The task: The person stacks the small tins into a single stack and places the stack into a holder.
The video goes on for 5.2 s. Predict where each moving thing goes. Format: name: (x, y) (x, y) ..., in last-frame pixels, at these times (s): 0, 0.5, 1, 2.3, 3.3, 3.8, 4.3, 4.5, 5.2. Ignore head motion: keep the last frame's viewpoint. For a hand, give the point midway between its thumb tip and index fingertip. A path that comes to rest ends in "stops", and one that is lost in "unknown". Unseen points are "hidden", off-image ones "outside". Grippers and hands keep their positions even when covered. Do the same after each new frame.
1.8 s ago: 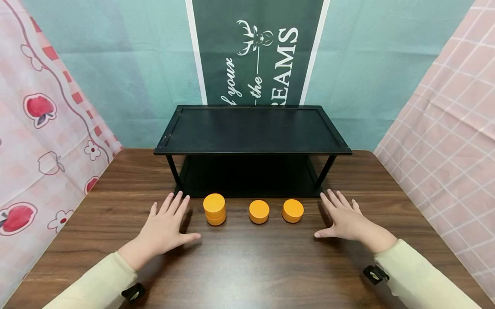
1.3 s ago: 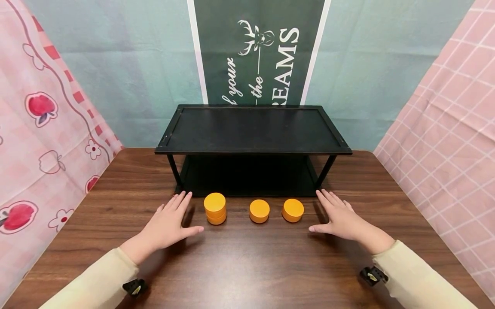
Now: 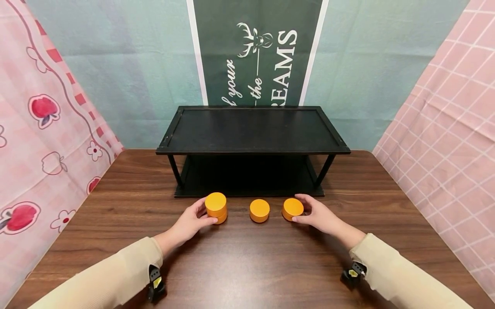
small orange tin: (292, 209) (293, 207) (296, 201) (297, 188) (276, 187) (261, 188) (249, 189) (246, 189) (232, 192)
right hand: (300, 209) (300, 208) (303, 202) (303, 188) (281, 186) (266, 187) (254, 188) (251, 188) (235, 191)

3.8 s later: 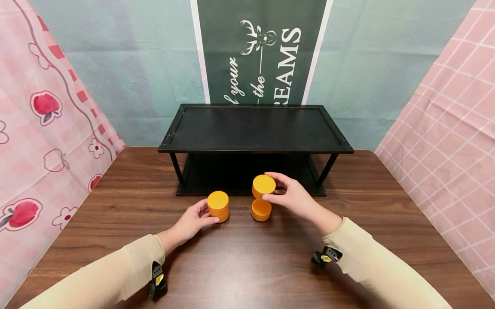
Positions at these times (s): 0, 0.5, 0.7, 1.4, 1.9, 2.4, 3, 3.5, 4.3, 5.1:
small orange tin: (264, 187) (251, 188) (249, 188) (234, 191) (223, 192) (217, 194) stops
right hand: (269, 187) (256, 187) (253, 187) (237, 190) (226, 192) (222, 194) (229, 194) (249, 192) (268, 202) (266, 206)

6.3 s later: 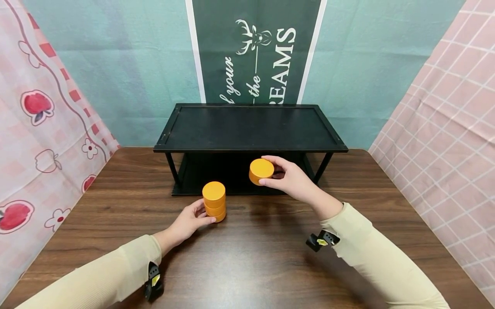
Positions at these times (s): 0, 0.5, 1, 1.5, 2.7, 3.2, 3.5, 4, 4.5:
stacked pair of orange tins: (215, 210) (216, 211) (216, 211) (215, 211) (215, 211) (216, 211) (216, 211) (223, 209) (233, 207)
small orange tin: (214, 194) (214, 194) (214, 194) (214, 194) (214, 194) (214, 200) (216, 200) (223, 199) (233, 196)
small orange tin: (261, 172) (252, 174) (239, 177) (227, 179) (213, 183) (213, 182) (215, 182) (223, 182) (234, 179)
left hand: (218, 211) (218, 211) (218, 211) (218, 211) (217, 210) (215, 210) (218, 210) (226, 209) (236, 207)
right hand: (265, 171) (255, 173) (242, 175) (230, 177) (220, 182) (225, 208) (224, 211) (230, 210) (240, 208)

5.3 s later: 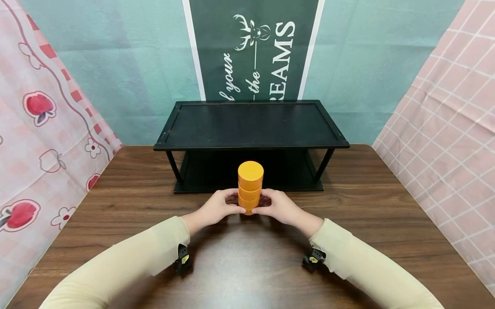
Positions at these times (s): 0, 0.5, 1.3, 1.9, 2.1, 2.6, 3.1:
stacked pair of orange tins: (249, 203) (252, 201) (255, 187) (258, 164) (259, 156) (257, 135) (257, 126)
small orange tin: (250, 192) (253, 189) (256, 173) (260, 144) (261, 135) (259, 112) (259, 104)
small orange tin: (251, 175) (254, 171) (258, 153) (262, 120) (264, 109) (261, 86) (260, 81)
left hand: (251, 202) (254, 200) (256, 186) (260, 163) (261, 154) (259, 133) (260, 124)
right hand: (256, 206) (259, 203) (263, 189) (267, 165) (268, 157) (266, 135) (266, 126)

